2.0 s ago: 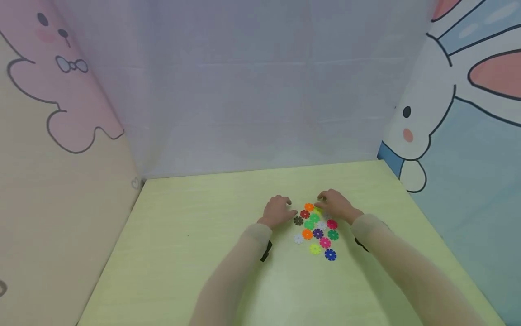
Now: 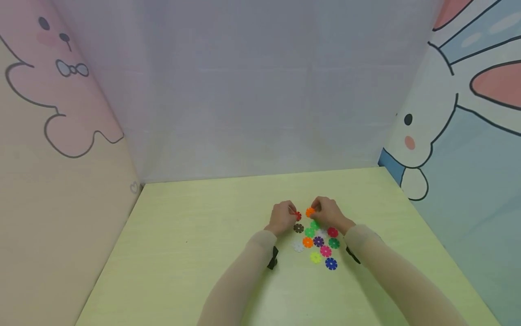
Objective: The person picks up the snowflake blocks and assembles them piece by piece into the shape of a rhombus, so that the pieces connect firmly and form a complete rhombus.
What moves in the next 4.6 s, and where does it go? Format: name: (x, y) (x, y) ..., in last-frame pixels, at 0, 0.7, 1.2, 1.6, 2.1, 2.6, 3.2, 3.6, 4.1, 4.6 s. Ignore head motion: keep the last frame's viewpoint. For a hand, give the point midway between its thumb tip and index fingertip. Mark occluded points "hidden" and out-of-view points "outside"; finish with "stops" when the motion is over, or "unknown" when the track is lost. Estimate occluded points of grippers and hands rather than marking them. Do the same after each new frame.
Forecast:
red snowflake block: (297, 216) (283, 215) (282, 216) (280, 217) (280, 218) (278, 219) (274, 222) (272, 222) (274, 226) (273, 228)
orange snowflake block: (310, 213) (306, 212) (294, 212) (289, 214) (288, 215) (284, 216) (280, 219) stops
left hand: (294, 215) (281, 214) (278, 214) (275, 214) (276, 215) (274, 218) (271, 221) (269, 220) (271, 223) (273, 223)
right hand: (310, 212) (307, 211) (294, 213) (290, 214) (288, 215) (284, 216) (281, 217) (278, 218) stops

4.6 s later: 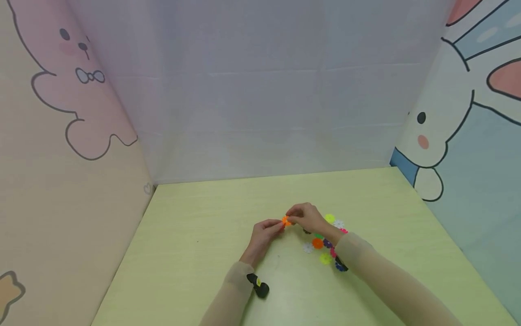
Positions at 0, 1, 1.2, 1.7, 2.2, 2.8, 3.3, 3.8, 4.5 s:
yellow snowflake block: (330, 218) hidden hidden (329, 218) (329, 217) (328, 215) (325, 216) (309, 213) (291, 218)
right hand: (285, 218) (304, 212) (315, 211) (327, 218) (328, 217) (327, 216) (324, 213) (308, 210) (290, 216)

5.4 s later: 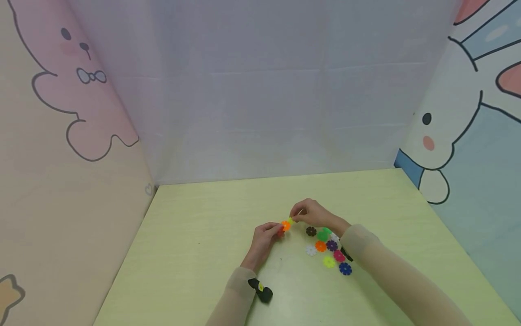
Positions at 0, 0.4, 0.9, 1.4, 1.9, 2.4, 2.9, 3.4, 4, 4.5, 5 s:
orange snowflake block: (286, 226) (286, 227) (286, 229) (284, 228) (284, 230) (284, 230) (286, 228) (285, 230) (283, 230) (278, 229) (275, 228)
yellow snowflake block: (291, 220) (289, 221) (288, 222) (287, 222) (287, 223) (286, 224) (289, 223) (287, 223) (287, 224) (282, 222) (279, 221)
right hand: (290, 219) (289, 220) (288, 222) (287, 223) (287, 223) (286, 224) (289, 221) (286, 221) (284, 221) (302, 215) (318, 223)

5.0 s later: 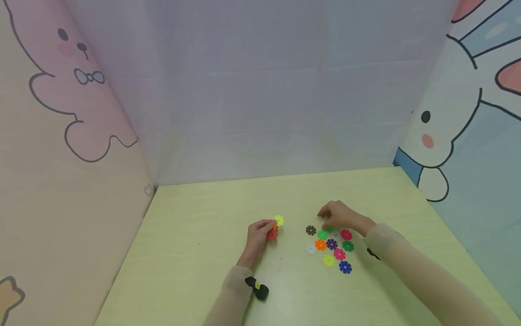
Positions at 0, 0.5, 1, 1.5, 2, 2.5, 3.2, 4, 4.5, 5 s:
light green snowflake block: (329, 229) (327, 227) (326, 226) (323, 222) (310, 218) (293, 219) (288, 221) (286, 222) stops
right hand: (318, 222) (325, 227) (324, 227) (321, 220) (308, 215) (292, 216) (287, 220) (285, 222) stops

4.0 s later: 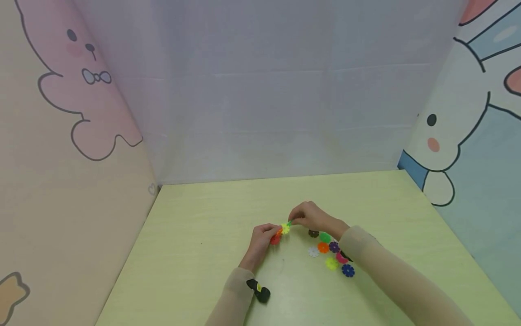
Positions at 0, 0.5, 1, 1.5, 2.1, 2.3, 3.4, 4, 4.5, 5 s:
right hand: (288, 223) (287, 224) (286, 225) (285, 223) (284, 223) (284, 223) (298, 226) (311, 233) (312, 231) (306, 226)

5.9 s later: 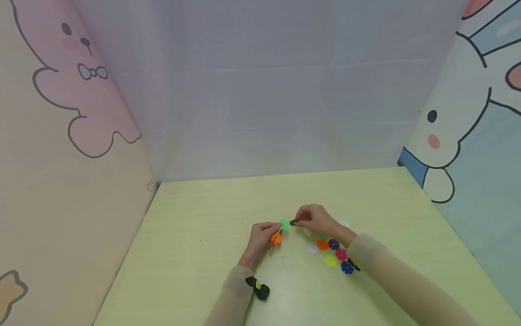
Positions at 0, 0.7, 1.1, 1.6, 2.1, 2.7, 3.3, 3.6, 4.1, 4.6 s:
red snowflake block: (271, 246) (271, 246) (270, 247) (269, 246) (267, 245) (267, 246) (273, 251) (276, 254) stops
right hand: (295, 224) (290, 224) (288, 224) (287, 224) (286, 225) (285, 225) (285, 224) (284, 224) (288, 221) (310, 220)

